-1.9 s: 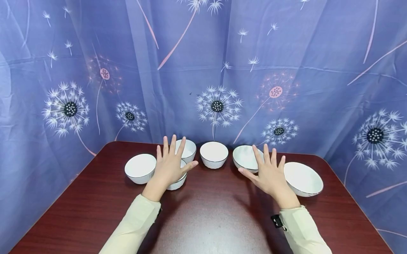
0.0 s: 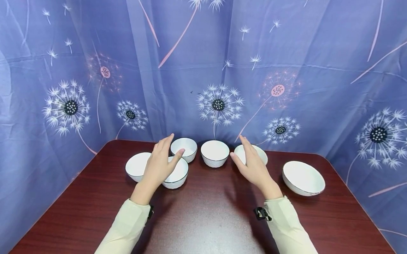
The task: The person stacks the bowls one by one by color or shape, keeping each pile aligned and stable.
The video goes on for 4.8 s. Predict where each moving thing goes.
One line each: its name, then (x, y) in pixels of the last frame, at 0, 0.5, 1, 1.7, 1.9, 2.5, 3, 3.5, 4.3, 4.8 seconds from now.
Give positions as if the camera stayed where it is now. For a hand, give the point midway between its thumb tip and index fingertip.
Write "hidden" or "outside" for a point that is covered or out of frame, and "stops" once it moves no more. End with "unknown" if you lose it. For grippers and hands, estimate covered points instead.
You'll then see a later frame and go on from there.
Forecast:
left hand: (181, 142) (173, 144) (166, 150) (157, 163) (156, 167) (158, 174) stops
right hand: (238, 144) (231, 145) (228, 147) (225, 149) (225, 149) stops

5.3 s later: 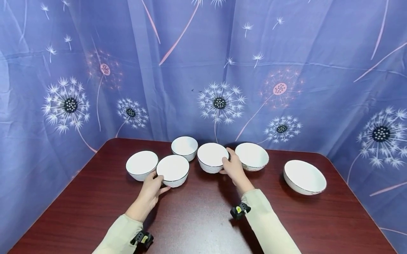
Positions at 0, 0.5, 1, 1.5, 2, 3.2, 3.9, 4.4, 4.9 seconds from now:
white bowl with dark rim: (212, 157) (213, 162) (210, 170) (208, 176) (205, 183) (203, 185) (206, 189) stops
white bowl with dark rim: (173, 171) (173, 171) (173, 171) (173, 171) (173, 171) (173, 171) (173, 169) (173, 163) (178, 160)
left hand: (161, 174) (161, 173) (161, 174) (161, 174) (161, 174) (161, 173) (162, 172) (162, 167) (166, 163)
right hand: (227, 153) (228, 157) (226, 163) (223, 169) (220, 175) (214, 181) stops

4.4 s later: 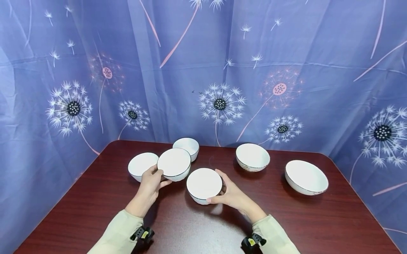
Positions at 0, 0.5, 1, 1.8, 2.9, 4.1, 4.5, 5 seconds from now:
white bowl with dark rim: (174, 164) (179, 161) (187, 162) (197, 169) (204, 178) (206, 181) stops
left hand: (163, 169) (168, 164) (176, 163) (185, 166) (191, 170) (193, 172) stops

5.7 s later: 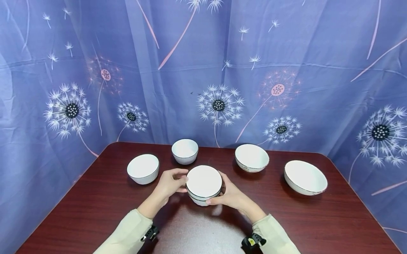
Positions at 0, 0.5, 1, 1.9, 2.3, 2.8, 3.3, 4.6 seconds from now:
left hand: (189, 176) (188, 176) (183, 171) (145, 151) (128, 153) (126, 162) (130, 167) (131, 171)

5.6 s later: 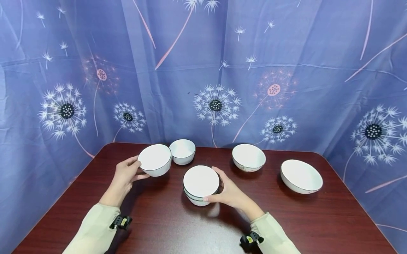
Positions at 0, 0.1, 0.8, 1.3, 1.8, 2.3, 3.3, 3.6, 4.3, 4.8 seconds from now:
white ribbed bowl with dark rim: (155, 160) (156, 159) (173, 156) (185, 158) (192, 163) (198, 169) (202, 177) stops
left hand: (142, 160) (143, 159) (161, 154) (172, 154) (180, 158) (186, 162) (190, 168) (190, 169) (189, 171) (187, 171)

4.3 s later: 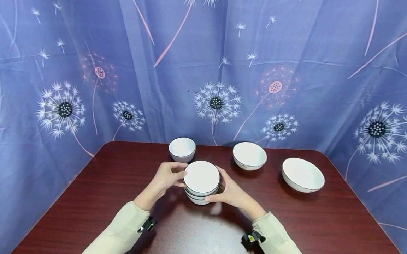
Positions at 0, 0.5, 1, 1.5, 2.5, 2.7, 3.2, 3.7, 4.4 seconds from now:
left hand: (189, 170) (187, 170) (184, 168) (171, 153) (174, 148) (174, 149) (173, 149) (171, 149) (171, 144)

